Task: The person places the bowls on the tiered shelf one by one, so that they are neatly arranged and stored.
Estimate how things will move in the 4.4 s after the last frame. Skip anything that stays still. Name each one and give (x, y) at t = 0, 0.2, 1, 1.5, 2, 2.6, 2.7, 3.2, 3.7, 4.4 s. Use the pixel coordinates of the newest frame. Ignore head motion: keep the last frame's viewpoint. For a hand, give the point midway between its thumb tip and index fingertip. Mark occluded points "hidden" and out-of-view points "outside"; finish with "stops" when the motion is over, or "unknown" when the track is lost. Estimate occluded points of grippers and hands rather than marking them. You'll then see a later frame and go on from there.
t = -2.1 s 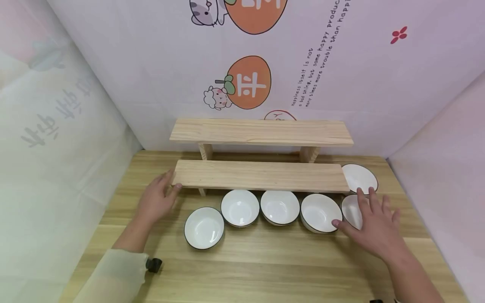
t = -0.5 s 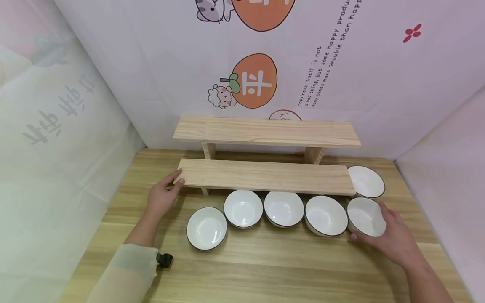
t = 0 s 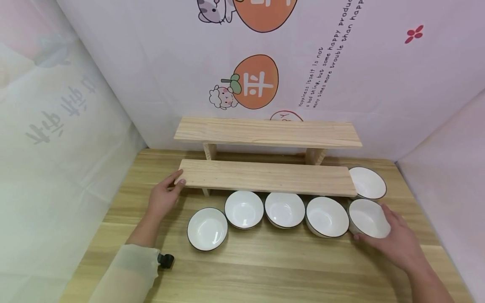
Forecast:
white bowl with dark rim: (369, 220) (370, 219) (374, 213) (375, 209) (375, 206) (370, 201) (370, 199) (363, 193) (353, 188) (340, 182)
right hand: (376, 218) (377, 217) (381, 212) (382, 207) (381, 205) (376, 199) (376, 198) (369, 192) (358, 187) (346, 181)

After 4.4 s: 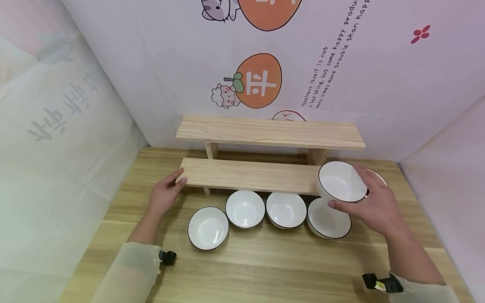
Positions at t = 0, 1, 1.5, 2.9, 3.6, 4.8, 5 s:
white bowl with dark rim: (343, 183) (328, 177) (316, 173) (283, 157) (265, 150) (244, 134) (241, 132)
right hand: (348, 182) (333, 176) (322, 171) (287, 156) (270, 148) (250, 131) (247, 129)

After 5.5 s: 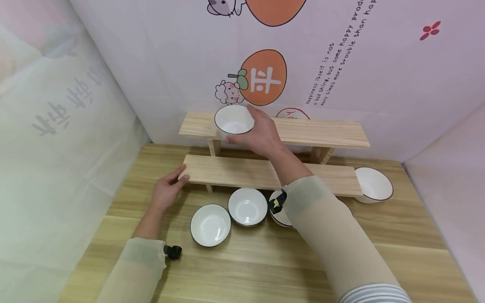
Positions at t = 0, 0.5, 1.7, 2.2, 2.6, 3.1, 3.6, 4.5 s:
right hand: (241, 120) (235, 116) (238, 116) (248, 121) (256, 127) (265, 132) (273, 139) (294, 149)

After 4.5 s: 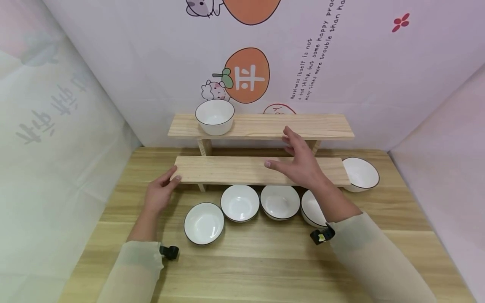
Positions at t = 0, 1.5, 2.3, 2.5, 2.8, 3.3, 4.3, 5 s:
right hand: (280, 144) (322, 159) (346, 166) (350, 168) (355, 170) (364, 173) (364, 175) (371, 174)

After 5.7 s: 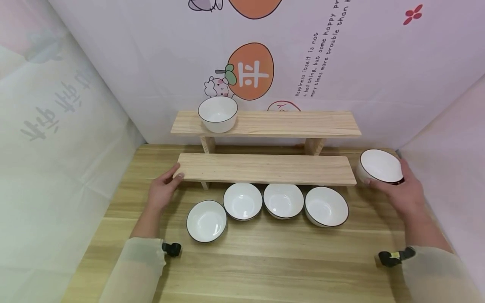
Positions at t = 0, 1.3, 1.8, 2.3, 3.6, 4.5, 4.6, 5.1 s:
white bowl with dark rim: (380, 168) (375, 151) (362, 144) (345, 137) (305, 128) (280, 122) (277, 121) (270, 117)
right hand: (391, 168) (386, 152) (373, 144) (356, 136) (314, 126) (289, 119) (286, 119) (278, 115)

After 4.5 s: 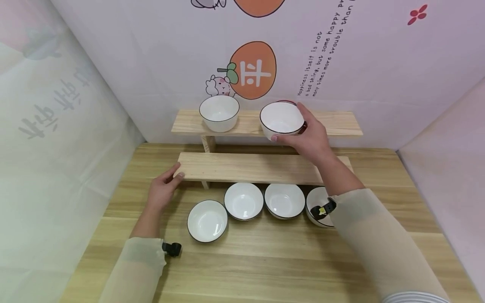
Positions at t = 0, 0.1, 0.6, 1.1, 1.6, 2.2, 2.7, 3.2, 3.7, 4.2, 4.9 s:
white bowl with dark rim: (282, 121) (280, 120) (272, 117) (266, 114) stops
right hand: (291, 119) (288, 118) (280, 114) (274, 110) (272, 108) (280, 112) (291, 123) (300, 138) (307, 153) (314, 169) (327, 190)

